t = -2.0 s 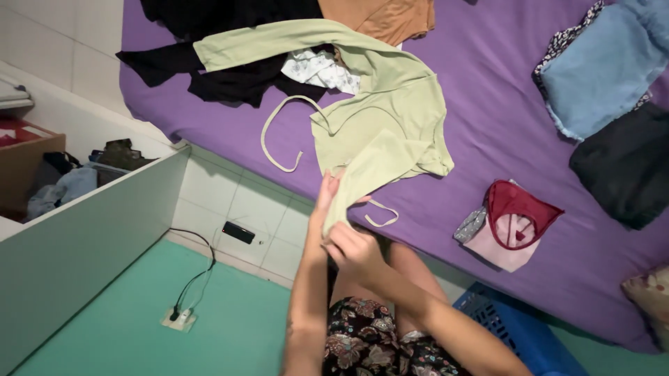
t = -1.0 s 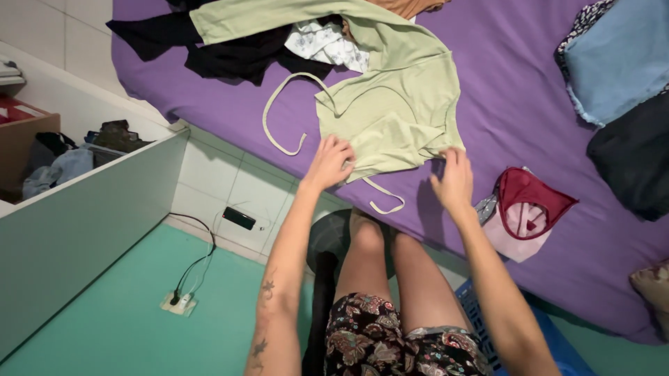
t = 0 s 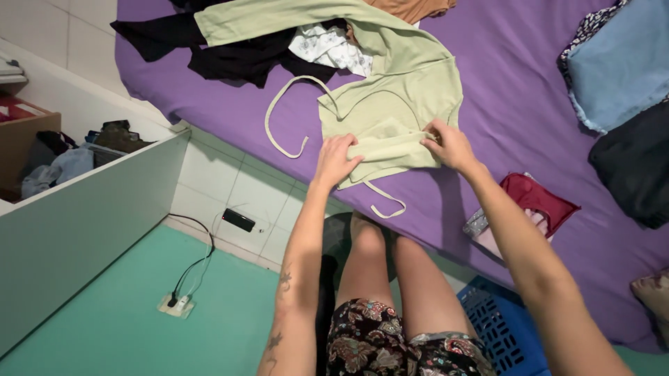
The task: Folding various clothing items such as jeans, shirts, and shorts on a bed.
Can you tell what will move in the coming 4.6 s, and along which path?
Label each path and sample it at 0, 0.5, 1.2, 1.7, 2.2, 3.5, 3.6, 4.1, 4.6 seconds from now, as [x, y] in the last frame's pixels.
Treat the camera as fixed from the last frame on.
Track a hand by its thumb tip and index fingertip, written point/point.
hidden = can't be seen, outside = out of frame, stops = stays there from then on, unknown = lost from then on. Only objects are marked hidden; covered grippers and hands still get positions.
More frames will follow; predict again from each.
light green long-sleeve top with ties: [395, 113] [393, 113] [393, 112] [402, 109] [404, 118] [380, 139] [379, 140] [392, 137] [383, 139]
left hand: [363, 156]/[355, 145] [358, 163]/[343, 168] [345, 160]/[327, 163] [343, 103]/[319, 84] [342, 134]/[341, 130] [245, 39]/[233, 41] [241, 42]/[234, 46] [241, 113]/[247, 128] [262, 182]/[256, 161]
right hand: [421, 142]/[427, 132] [429, 140]/[437, 135] [431, 142]/[444, 133] [460, 51]/[465, 39] [459, 86]/[465, 81] [379, 105]/[385, 97] [388, 109]/[393, 103] [403, 164]/[406, 157] [406, 164]/[408, 158]

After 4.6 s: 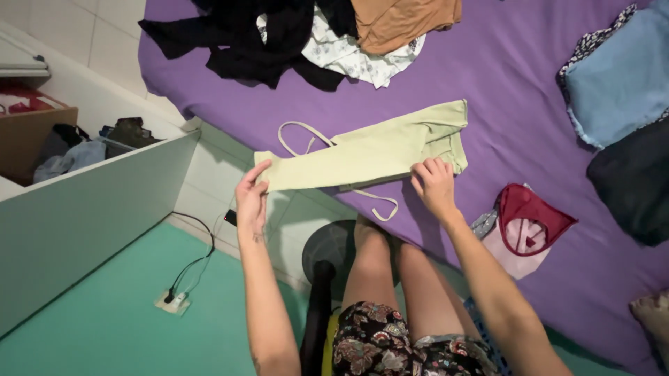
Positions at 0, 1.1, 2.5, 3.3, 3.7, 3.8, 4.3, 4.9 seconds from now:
light green long-sleeve top with ties: [392, 149] [411, 145] [426, 149] [440, 167] [453, 180] [456, 182] [465, 289] [345, 326]
left hand: [267, 181]/[263, 160] [360, 167]/[352, 158] [388, 177]/[376, 158] [424, 186]/[409, 172] [462, 189]/[451, 169] [470, 198]/[460, 171] [460, 318]/[466, 272] outside
right hand: [413, 177]/[415, 171] [435, 138]/[438, 125] [401, 171]/[394, 157] [455, 147]/[453, 140] [463, 151]/[457, 149] [468, 153]/[458, 152] [493, 216]/[478, 221] [562, 234]/[551, 221]

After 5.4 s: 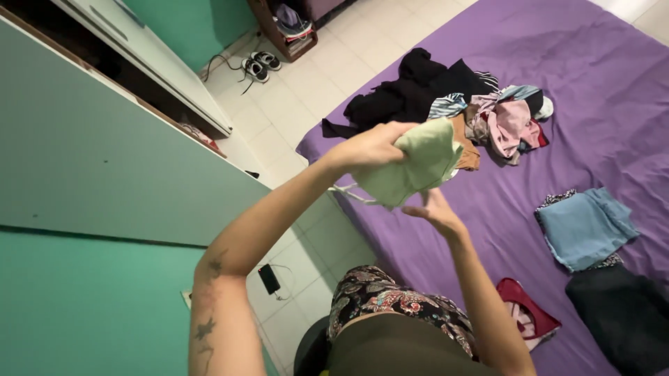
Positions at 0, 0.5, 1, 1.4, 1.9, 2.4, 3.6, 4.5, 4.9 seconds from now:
light green long-sleeve top with ties: [413, 164] [380, 131] [364, 159] [401, 191] [431, 202] [413, 216] [400, 208] [418, 213] [458, 249]
left hand: [401, 158]/[429, 133] [366, 130]/[386, 107] [352, 155]/[365, 137] [394, 190]/[396, 166] [406, 210]/[412, 212] [390, 208]/[401, 210] [383, 201]/[390, 196] [433, 242]/[450, 216] [467, 291]/[490, 275]
right hand: [401, 213]/[415, 162] [424, 222]/[419, 223] [494, 230]/[494, 232] [432, 203]/[440, 198] [373, 210]/[379, 209] [426, 211]/[419, 198] [412, 224]/[410, 195] [463, 228]/[440, 225] [475, 276]/[463, 270]

